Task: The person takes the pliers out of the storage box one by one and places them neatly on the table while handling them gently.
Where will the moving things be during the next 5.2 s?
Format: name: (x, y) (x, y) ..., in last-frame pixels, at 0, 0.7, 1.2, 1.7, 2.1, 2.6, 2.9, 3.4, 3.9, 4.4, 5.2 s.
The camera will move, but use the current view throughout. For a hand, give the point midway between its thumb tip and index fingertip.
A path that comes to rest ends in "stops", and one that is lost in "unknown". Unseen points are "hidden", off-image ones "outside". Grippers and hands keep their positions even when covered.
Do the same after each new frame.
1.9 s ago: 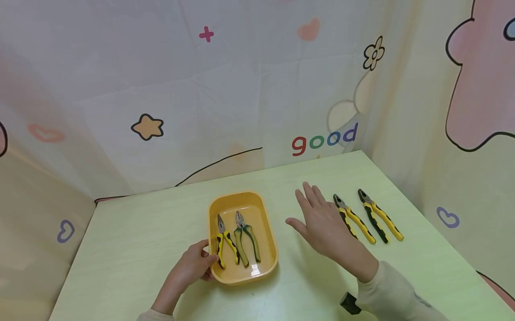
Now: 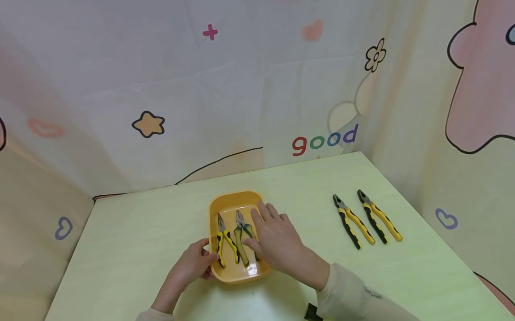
right hand: (251, 221) (249, 231) (250, 239) (249, 240) (248, 241) (246, 242) (246, 243) (245, 245) (245, 245) (247, 242) (251, 231)

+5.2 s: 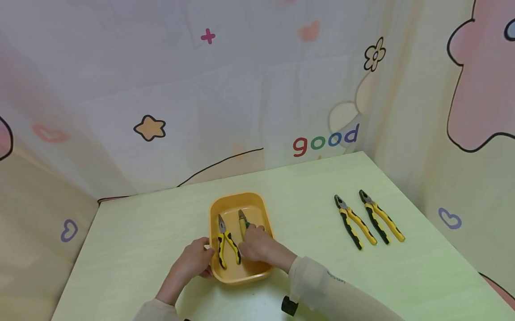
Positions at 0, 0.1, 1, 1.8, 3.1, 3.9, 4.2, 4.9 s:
green and yellow-handled pliers: (247, 234) (247, 233) (246, 230) (242, 219) (256, 178) (269, 171) (271, 170) (277, 169)
right hand: (252, 233) (251, 234) (243, 222) (240, 218) (254, 182) (267, 176) (268, 174) (272, 172)

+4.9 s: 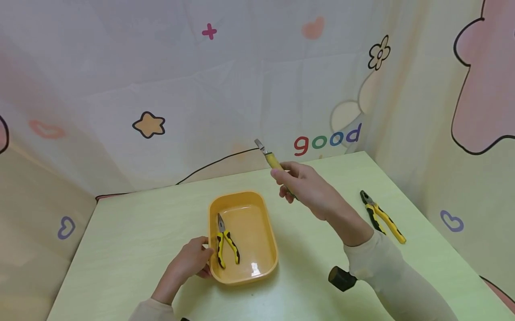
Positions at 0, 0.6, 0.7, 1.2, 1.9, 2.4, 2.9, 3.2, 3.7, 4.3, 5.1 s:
green and yellow-handled pliers: (278, 169) (277, 170) (277, 170) (277, 171) (279, 175) (286, 176) (294, 175) (299, 174) (308, 173) (315, 172) (323, 172)
right hand: (274, 172) (274, 173) (274, 173) (275, 177) (278, 179) (285, 178) (293, 177) (298, 175) (306, 175) (312, 175) (320, 174)

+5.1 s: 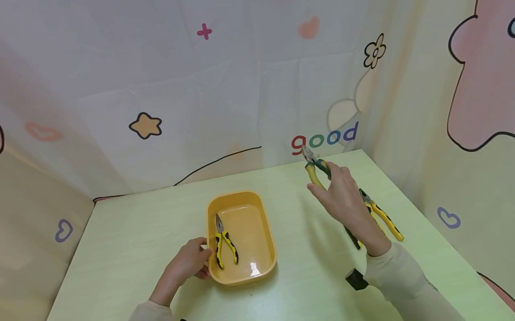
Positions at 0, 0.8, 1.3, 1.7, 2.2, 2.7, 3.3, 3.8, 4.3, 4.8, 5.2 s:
green and yellow-handled pliers: (320, 171) (327, 172) (327, 174) (327, 177) (328, 180) (327, 184) (326, 189) (326, 194) (326, 201) (325, 207) (324, 210)
right hand: (317, 173) (322, 174) (322, 176) (322, 178) (322, 181) (322, 184) (321, 188) (320, 192) (319, 199) (319, 205) (318, 210)

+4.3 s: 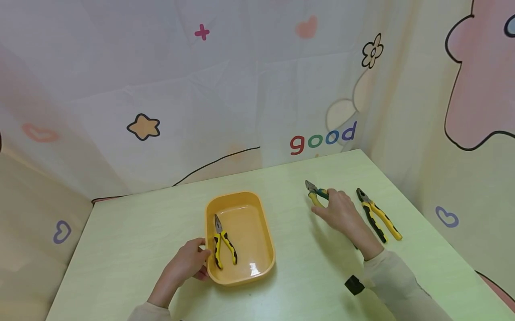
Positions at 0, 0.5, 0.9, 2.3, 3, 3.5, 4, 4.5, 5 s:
green and yellow-handled pliers: (324, 201) (324, 207) (323, 210) (322, 216) (321, 217) (320, 218) (319, 219) stops
right hand: (318, 199) (318, 205) (317, 210) (317, 217) (318, 216) (319, 219) (319, 222) (320, 223) (321, 226)

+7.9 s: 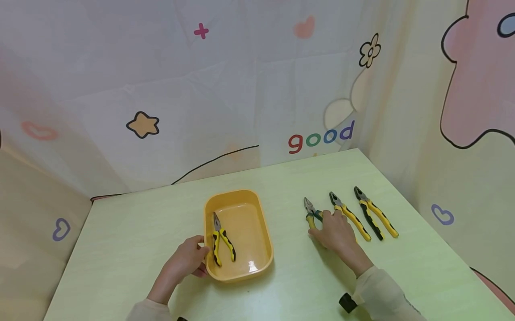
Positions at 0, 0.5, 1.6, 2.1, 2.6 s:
right hand: (316, 221) (310, 213) (282, 209) (266, 211) (252, 219)

